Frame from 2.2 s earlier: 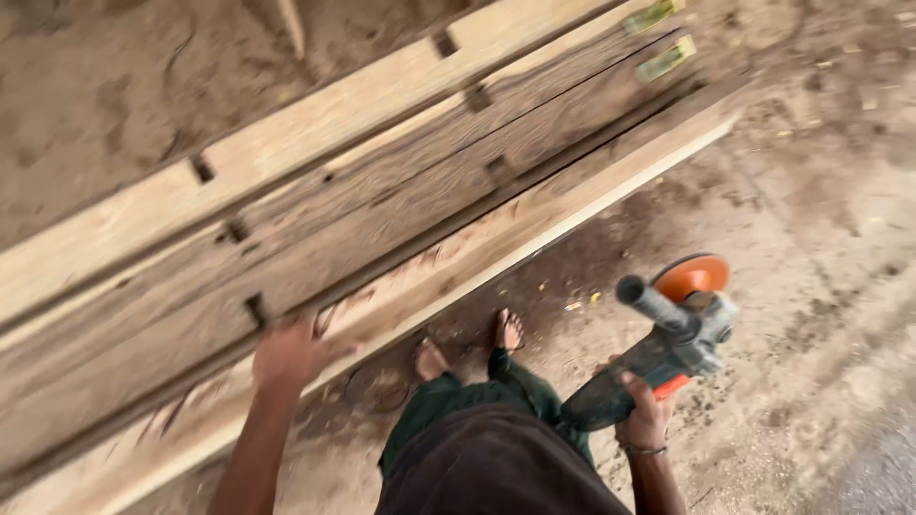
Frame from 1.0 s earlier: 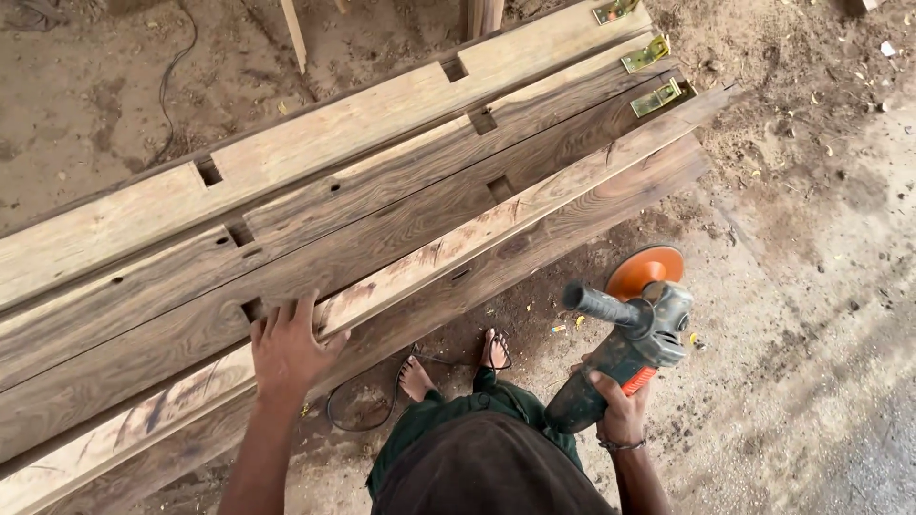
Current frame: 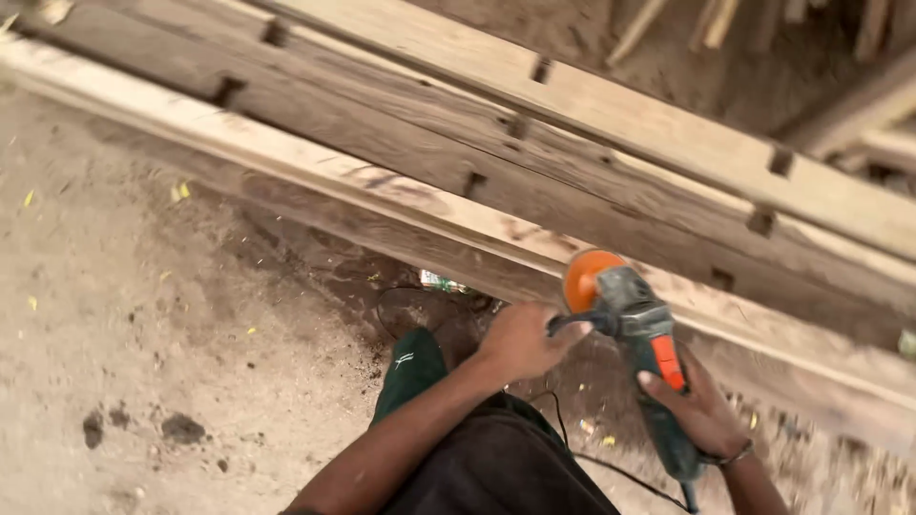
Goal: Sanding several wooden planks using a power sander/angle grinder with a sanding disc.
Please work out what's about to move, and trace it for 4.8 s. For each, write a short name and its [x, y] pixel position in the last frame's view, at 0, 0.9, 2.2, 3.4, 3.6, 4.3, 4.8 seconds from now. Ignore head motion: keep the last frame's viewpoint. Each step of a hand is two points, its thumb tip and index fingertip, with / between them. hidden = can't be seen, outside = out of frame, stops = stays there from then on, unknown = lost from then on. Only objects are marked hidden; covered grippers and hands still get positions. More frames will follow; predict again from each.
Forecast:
green angle grinder with orange sanding disc: [644, 343] [300, 212] [514, 272] [46, 167] [17, 170] [41, 180] [65, 178]
left hand: [589, 330]/[559, 327] [232, 223]/[238, 221] [434, 258]/[435, 262] outside/[10, 200] outside outside/[2, 208] [1, 201]/[16, 197]
right hand: [642, 378]/[649, 343] [319, 255]/[340, 205] [535, 331]/[559, 284] [55, 189]/[97, 152] [32, 190]/[70, 152] [66, 195]/[109, 158] [98, 199]/[139, 161]

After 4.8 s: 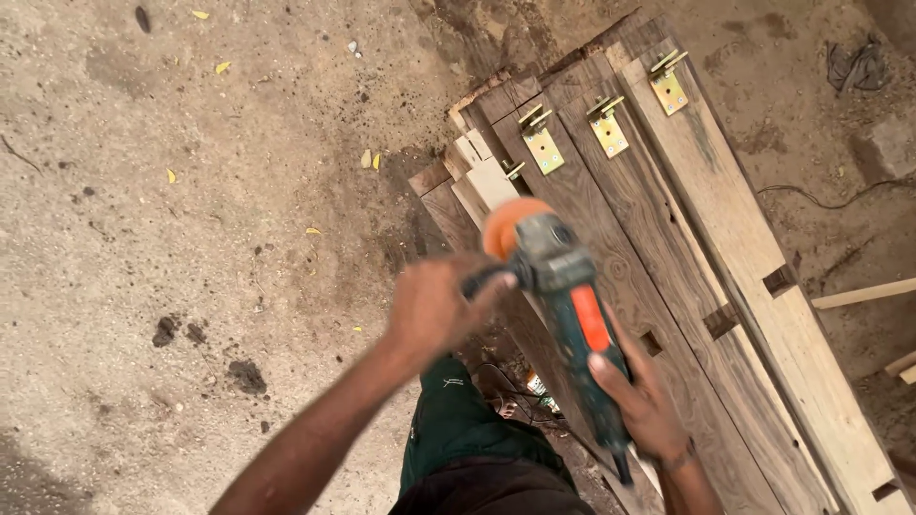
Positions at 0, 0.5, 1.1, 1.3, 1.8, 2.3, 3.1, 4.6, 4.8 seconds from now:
green angle grinder with orange sanding disc: [568, 299] [558, 286] [628, 355] [638, 368] [671, 420] [700, 488] [556, 250] [657, 447] [664, 472]
left hand: [511, 284]/[503, 267] [493, 268]/[485, 254] [574, 333]/[553, 310] [587, 347]/[567, 322] [634, 388]/[616, 362] [671, 447]/[655, 420] [500, 232]/[492, 214] [625, 420]/[607, 391] [635, 444]/[616, 415]
right hand: [596, 357]/[606, 306] [590, 348]/[600, 292] [647, 419]/[655, 364] [657, 436]/[662, 384] [680, 489]/[688, 439] outside/[708, 512] [583, 331]/[591, 278] outside/[679, 490] outside

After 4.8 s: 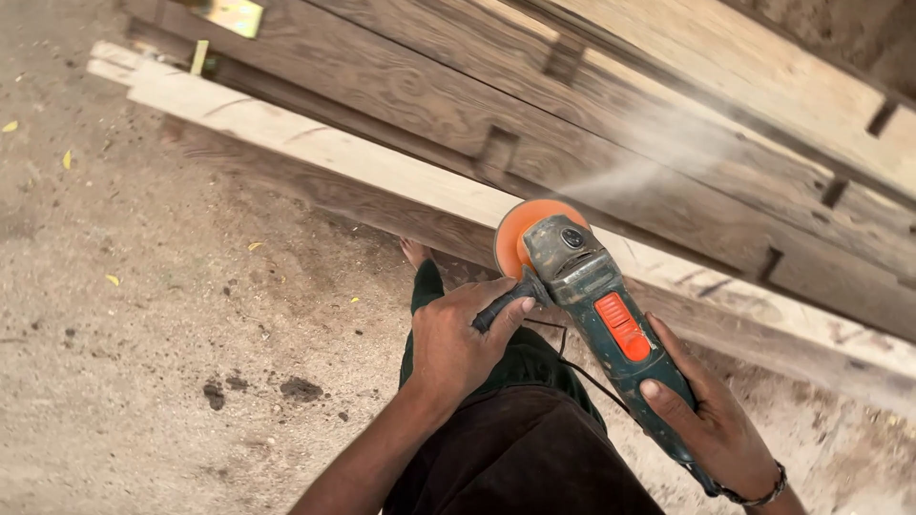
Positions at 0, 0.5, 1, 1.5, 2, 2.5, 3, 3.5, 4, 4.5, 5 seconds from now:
green angle grinder with orange sanding disc: [594, 303] [679, 343] [758, 372] [816, 400] [889, 403] [682, 267] [791, 332] [838, 368] [889, 395] [856, 380] [806, 363]
left hand: [529, 305]/[509, 286] [625, 335]/[603, 312] [714, 360]/[689, 337] [790, 382]/[760, 354] [869, 380]/[837, 361] [647, 268]/[629, 243] [746, 322]/[723, 298] [812, 368]/[777, 343] [877, 384]/[846, 357] [832, 368]/[807, 344] [771, 358]/[756, 334]
right hand: [650, 385]/[658, 324] [725, 430]/[727, 370] [795, 460]/[792, 403] [842, 489]/[836, 435] [891, 480]/[893, 442] [713, 338]/[705, 282] [822, 408]/[815, 350] [873, 448]/[858, 395] [910, 472]/[901, 423] [868, 446]/[855, 401] [842, 440]/[826, 379]

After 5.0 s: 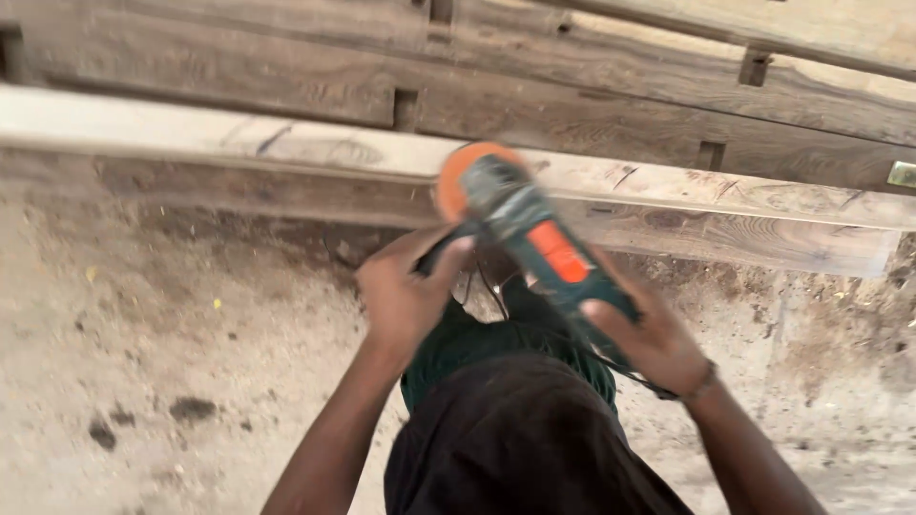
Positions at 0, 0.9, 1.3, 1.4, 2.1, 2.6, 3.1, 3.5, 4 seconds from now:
green angle grinder with orange sanding disc: [530, 239] [643, 255] [720, 273] [748, 275] [647, 261] [663, 256] [723, 259] [770, 270] [831, 279]
left hand: [466, 241]/[453, 220] [577, 244]/[560, 230] [661, 253]/[639, 236] [692, 253]/[667, 238] [602, 252]/[586, 231] [609, 253]/[593, 233] [676, 249]/[648, 234] [725, 252]/[697, 238] [791, 254]/[758, 239]
right hand: [592, 314]/[590, 254] [695, 332]/[707, 282] [769, 363]/[780, 312] [790, 368]/[799, 318] [692, 320]/[678, 271] [707, 329]/[695, 281] [775, 340]/[773, 295] [823, 353]/[821, 313] [879, 370]/[876, 329]

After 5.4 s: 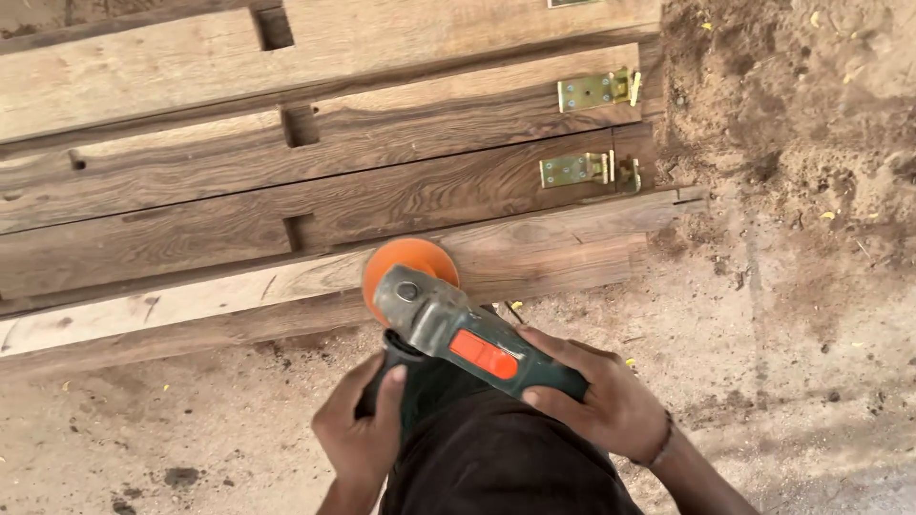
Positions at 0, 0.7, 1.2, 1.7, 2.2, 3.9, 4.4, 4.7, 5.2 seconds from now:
green angle grinder with orange sanding disc: [461, 332] [640, 312] [820, 333] [781, 400] [773, 353] hidden hidden hidden [625, 361]
long two-tone wooden plank: [43, 335] [43, 335] [43, 335] [43, 335] [14, 271] [146, 280] [110, 308] [133, 297] [120, 303]
left hand: [402, 370]/[386, 350] [550, 314]/[536, 290] [728, 314]/[716, 286] [781, 372]/[753, 365] [363, 251]/[316, 189] [342, 257]/[303, 237] [328, 269]/[297, 249] [344, 268]/[304, 251] [320, 252]/[283, 205]
right hand: [536, 395]/[532, 330] [714, 401]/[735, 338] [866, 429]/[876, 372] [826, 429]/[759, 392] [706, 397]/[709, 359] unknown

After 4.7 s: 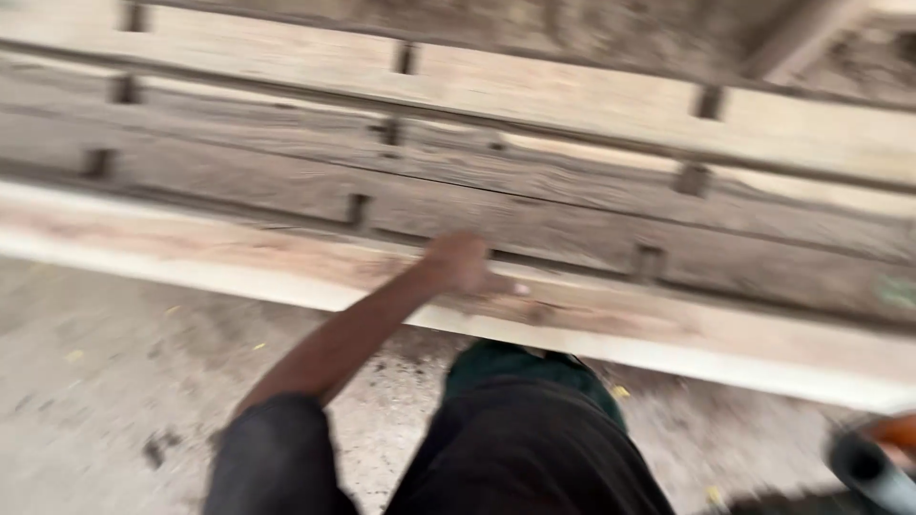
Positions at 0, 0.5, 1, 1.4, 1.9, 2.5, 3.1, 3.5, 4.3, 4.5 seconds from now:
green angle grinder with orange sanding disc: hidden [808, 463] [767, 480] outside outside outside outside [758, 429] [441, 311] [371, 300]
long two-tone wooden plank: [346, 275] [327, 277] [340, 278] [345, 305] [314, 307] [356, 248] stops
left hand: [522, 296]/[469, 271] [494, 276]/[469, 226] [484, 237]/[460, 226] [466, 298]/[446, 278] [475, 316]/[455, 280] [480, 285]/[464, 272] [536, 323]/[552, 263] [570, 345]/[549, 282] [343, 344]/[349, 354] [274, 331]/[290, 326]

